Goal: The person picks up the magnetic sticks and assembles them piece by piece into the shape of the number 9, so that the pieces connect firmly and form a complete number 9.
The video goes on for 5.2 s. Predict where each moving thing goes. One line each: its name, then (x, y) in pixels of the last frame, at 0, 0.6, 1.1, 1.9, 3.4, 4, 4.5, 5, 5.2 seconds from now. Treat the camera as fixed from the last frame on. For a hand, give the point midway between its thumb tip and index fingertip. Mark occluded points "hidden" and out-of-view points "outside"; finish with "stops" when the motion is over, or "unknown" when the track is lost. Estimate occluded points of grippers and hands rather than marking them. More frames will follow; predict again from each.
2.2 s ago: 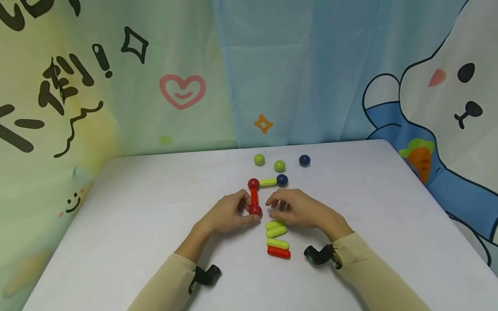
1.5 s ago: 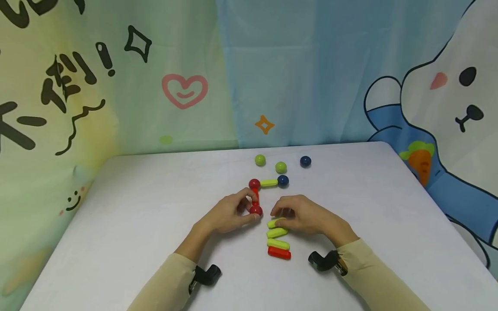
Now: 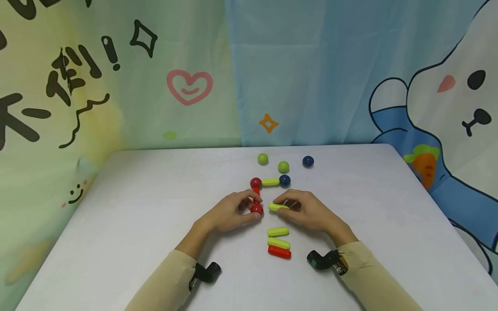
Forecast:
yellow-green magnetic stick: (278, 207) (274, 211) (272, 209) (271, 208) (272, 207) (272, 208) (268, 208) stops
left hand: (266, 208) (265, 209) (265, 209) (263, 206) (278, 207) (277, 208) (274, 209) stops
right hand: (281, 207) (278, 210) (280, 208) (282, 204) (291, 207) (289, 222) (284, 230) stops

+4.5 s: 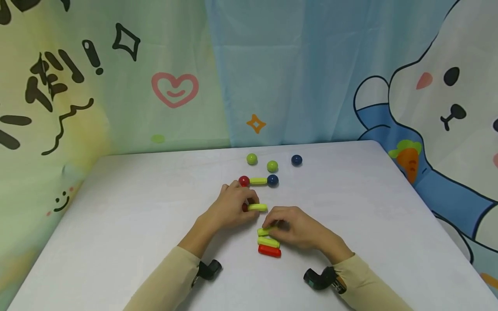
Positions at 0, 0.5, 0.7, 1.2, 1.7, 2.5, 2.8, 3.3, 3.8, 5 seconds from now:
yellow-green magnetic stick: (267, 232) (270, 230) (271, 229) (278, 217) (280, 203) (279, 198) (277, 195) (274, 193) stops
left hand: (263, 208) (263, 208) (262, 208) (265, 197) (265, 182) (267, 181) (268, 180) (268, 179) (267, 179) (264, 184)
right hand: (273, 229) (273, 230) (274, 227) (280, 215) (282, 202) (284, 195) (282, 191) (279, 187) (280, 186) (290, 168)

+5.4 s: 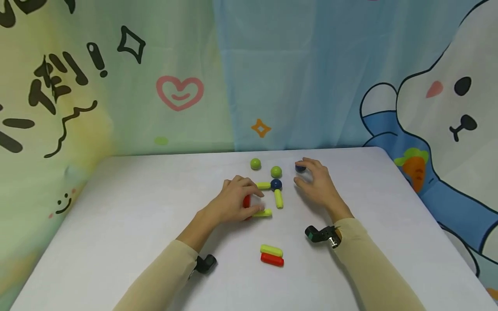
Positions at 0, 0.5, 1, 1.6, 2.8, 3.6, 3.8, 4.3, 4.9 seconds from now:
dark blue magnetic ball: (300, 167) (300, 167) (300, 177) (300, 192) (280, 213) stops
left hand: (269, 201) (271, 209) (269, 213) (268, 213) (268, 213) (273, 210) (277, 211) stops
right hand: (301, 171) (301, 170) (301, 177) (302, 190) (283, 212) (281, 210) (281, 210) (288, 203) (286, 192)

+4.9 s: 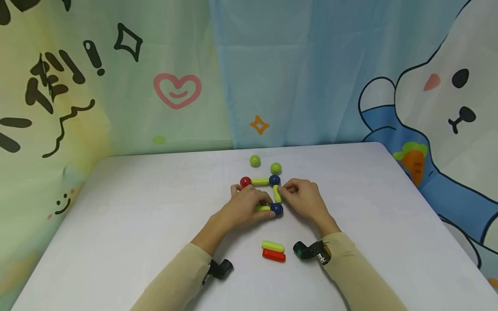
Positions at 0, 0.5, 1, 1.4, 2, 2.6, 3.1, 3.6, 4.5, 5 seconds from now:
left hand: (279, 209) (278, 210) (278, 208) (278, 208) (277, 207) (271, 201) (260, 194) (255, 195) stops
right hand: (286, 188) (283, 190) (283, 187) (282, 188) (281, 187) (284, 185) (290, 189) (288, 197) (276, 225) (272, 234)

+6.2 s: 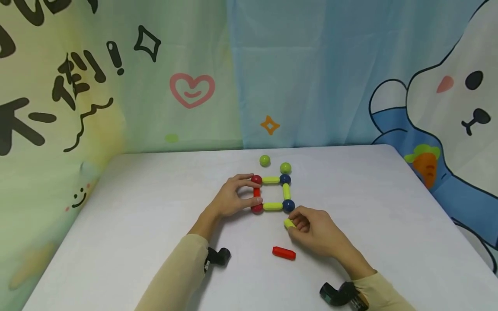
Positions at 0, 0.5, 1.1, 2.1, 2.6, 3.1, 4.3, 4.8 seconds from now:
green magnetic ball: (286, 168) (286, 168) (286, 168) (286, 168) (286, 168) (286, 168) (292, 173) (296, 177)
right hand: (294, 223) (297, 215) (297, 214) (299, 189) (298, 177) (296, 168) (294, 173) (298, 176)

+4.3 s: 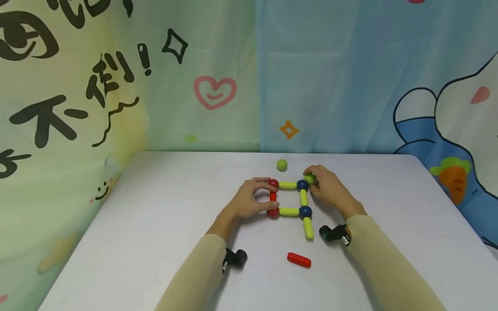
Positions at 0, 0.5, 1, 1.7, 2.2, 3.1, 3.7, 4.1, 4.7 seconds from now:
green magnetic ball: (310, 179) (314, 183) (326, 190) (330, 203) (335, 207) (335, 219) (335, 228) (332, 234) (321, 246)
left hand: (282, 196) (282, 197) (285, 197) (286, 198) (287, 198) (313, 223) (318, 226) stops
right hand: (312, 179) (315, 182) (327, 188) (329, 202) (335, 207) (338, 218) (337, 226) (335, 234) (326, 245)

